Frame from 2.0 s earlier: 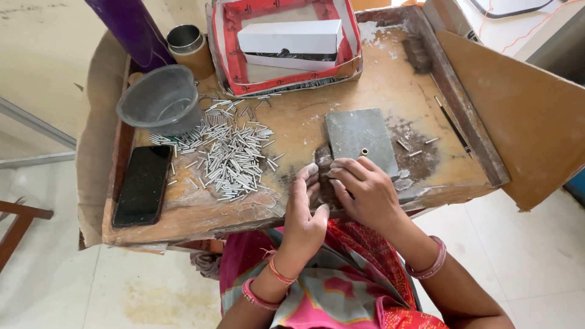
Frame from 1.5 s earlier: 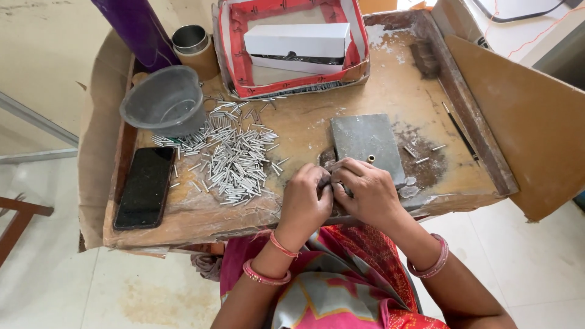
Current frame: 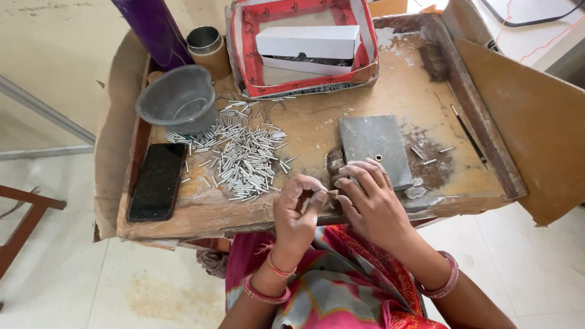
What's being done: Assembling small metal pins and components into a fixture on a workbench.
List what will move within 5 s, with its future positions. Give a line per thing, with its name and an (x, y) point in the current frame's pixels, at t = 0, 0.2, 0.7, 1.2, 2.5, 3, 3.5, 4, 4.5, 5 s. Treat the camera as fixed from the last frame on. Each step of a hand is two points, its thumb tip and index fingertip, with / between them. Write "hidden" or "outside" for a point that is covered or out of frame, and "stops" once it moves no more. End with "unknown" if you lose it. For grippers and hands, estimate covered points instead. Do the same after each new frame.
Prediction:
small silver metal pin: hidden hidden hidden (357, 200) (366, 212) (367, 209) (367, 213) (370, 212) (370, 218) (366, 216)
small translucent paper piece: (333, 192) (343, 201) (355, 200) (366, 195) (377, 205) (374, 209) hidden hidden hidden hidden
left hand: (323, 192)/(320, 192) (337, 202)/(336, 204) (288, 166)/(287, 155) (354, 204)/(356, 197) (362, 219)/(352, 216) (362, 217)/(353, 215) (363, 216)/(358, 215) (365, 216)/(357, 212) (367, 217)/(361, 220) (364, 215)/(357, 219)
right hand: (343, 201)/(341, 182) (345, 211)/(347, 198) (357, 204)/(360, 197) (371, 202)/(365, 201) (380, 216)/(379, 211) (375, 218)/(376, 210) (378, 217)/(377, 202) (379, 214)/(382, 207) (377, 220)/(382, 216) (372, 219)/(378, 217)

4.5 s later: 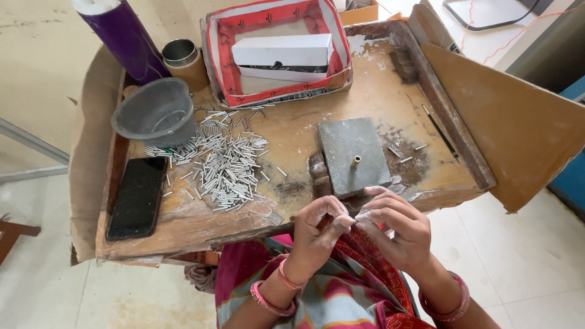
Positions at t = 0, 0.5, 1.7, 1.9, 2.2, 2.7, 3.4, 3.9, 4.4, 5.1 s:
small silver metal pin: (354, 220) (350, 218) (404, 171) stops
small silver metal pin: (282, 171) (282, 171) (282, 171) (282, 171) (282, 171) (282, 171) (282, 171) (311, 189) (344, 210) (352, 218)
small translucent paper piece: hidden hidden hidden hidden hidden (340, 204) (337, 212) (344, 201) (350, 203) (361, 213)
left hand: (351, 219)/(344, 223) (347, 218)/(341, 222) (305, 190)/(317, 171) (313, 191)/(315, 179) (314, 202)/(315, 191) (329, 214)/(332, 198) (308, 200)/(311, 200) (306, 195)/(316, 186) (337, 217)/(343, 207) (346, 224)/(339, 221)
right hand: (359, 222)/(364, 218) (355, 221)/(360, 218) (326, 202)/(323, 192) (324, 204)/(322, 190) (324, 202)/(324, 193) (346, 212)/(341, 208) (341, 217)/(341, 208) (345, 206)/(345, 200) (355, 207)/(353, 211) (367, 221)/(365, 216)

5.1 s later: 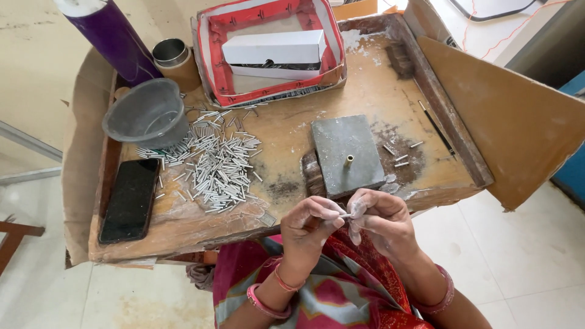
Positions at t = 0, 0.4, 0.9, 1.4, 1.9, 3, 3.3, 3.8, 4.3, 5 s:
small silver metal pin: (346, 216) (348, 217) (344, 214) (353, 220) (353, 220) (369, 152) (373, 136) stops
left hand: (341, 222)/(333, 218) (343, 222)/(333, 220) (342, 219)/(333, 218) (346, 218)/(343, 221) (349, 223)/(342, 224) (298, 218)/(297, 207) (303, 221)/(303, 210) (316, 208)/(310, 192) (294, 210)/(311, 180) (311, 204)/(309, 191)
right hand: (362, 218)/(360, 213) (360, 218)/(357, 213) (353, 222)/(352, 196) (363, 219)/(366, 213) (361, 220)/(363, 212) (383, 163)/(394, 156) (325, 215)/(322, 201) (334, 202)/(330, 192) (322, 207)/(321, 194) (318, 201)/(318, 192)

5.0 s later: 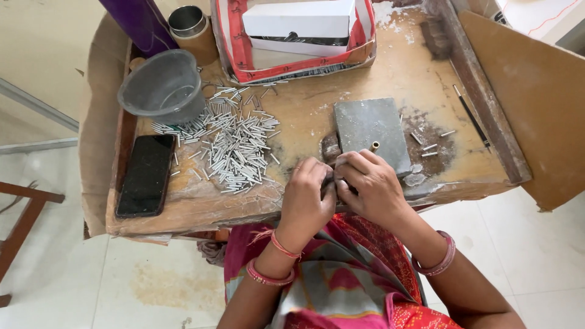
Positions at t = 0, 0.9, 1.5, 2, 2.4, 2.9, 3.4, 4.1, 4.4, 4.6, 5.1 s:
small silver metal pin: hidden hidden hidden (357, 191) (363, 197) (373, 200) (372, 202) (376, 201) (378, 203) stops
small translucent paper piece: hidden (353, 189) (355, 199) (370, 183) (367, 188) (387, 194) (381, 196) (381, 199) hidden hidden hidden
left hand: (330, 186)/(330, 171) (344, 196)/(340, 195) (266, 164)/(275, 153) (357, 193)/(361, 186) (357, 202)/(364, 195) (369, 206)/(363, 204) (368, 207)/(355, 205) (371, 207)/(363, 205) (374, 207)/(365, 206) (374, 209)/(363, 205) (376, 210)/(365, 213)
right hand: (338, 182)/(339, 173) (353, 206)/(356, 185) (354, 205)/(356, 196) (372, 193)/(368, 192) (377, 191)/(373, 193) (389, 202)/(389, 200) (384, 206)/(384, 201) (386, 206)/(386, 197) (388, 208)/(388, 199) (390, 205)/(391, 198) (383, 214)/(389, 208)

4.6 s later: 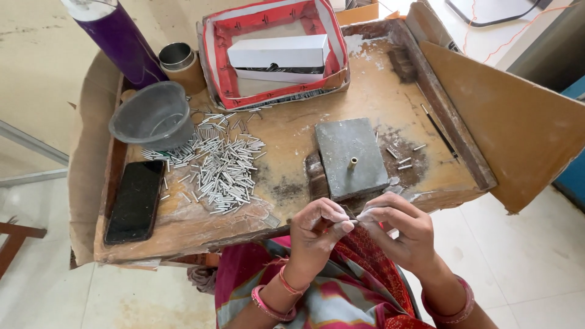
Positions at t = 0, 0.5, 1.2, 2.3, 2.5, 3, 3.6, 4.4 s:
small silver metal pin: (354, 221) (353, 223) (363, 190) (408, 140) stops
small translucent paper piece: hidden hidden hidden hidden (324, 178) (335, 204) (335, 216) (342, 202)
left hand: (351, 225)/(341, 222) (352, 226)/(343, 229) (342, 221)/(320, 200) (309, 188)/(309, 179) (310, 185)/(308, 182) (326, 209)/(329, 204) (326, 217)/(324, 219) (333, 215)/(332, 209)
right hand: (365, 220)/(365, 213) (359, 229)/(363, 223) (375, 190)/(376, 188) (319, 185)/(320, 179) (320, 185)/(322, 173) (343, 209)/(338, 210) (340, 220)/(341, 210) (349, 205)/(344, 208)

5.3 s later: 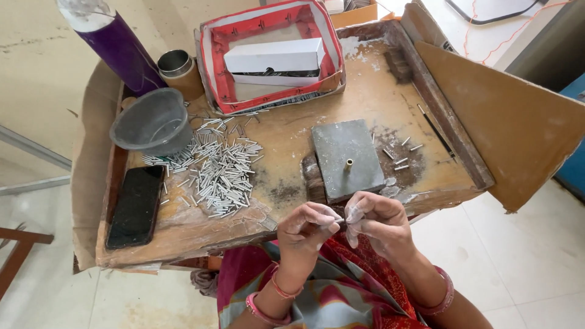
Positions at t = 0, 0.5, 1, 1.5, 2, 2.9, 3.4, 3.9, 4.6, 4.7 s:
small silver metal pin: (340, 221) (338, 220) (340, 217) (344, 223) (344, 225) (405, 152) stops
small translucent paper piece: hidden hidden hidden hidden hidden hidden hidden (322, 182) (327, 209) (327, 210)
left hand: (336, 226)/(327, 223) (337, 227)/(325, 225) (335, 222)/(325, 220) (343, 224)/(335, 227) (343, 224)/(337, 229) (333, 218)/(310, 183) (299, 200)/(304, 186) (309, 196)/(309, 191) (322, 209)/(320, 211) (319, 210)/(317, 213)
right hand: (357, 223)/(356, 219) (351, 222)/(349, 216) (352, 222)/(346, 207) (352, 225)/(353, 218) (354, 225)/(358, 218) (374, 173)/(376, 169) (317, 197)/(317, 190) (325, 193)/(324, 182) (330, 218)/(331, 207) (331, 215)/(332, 208)

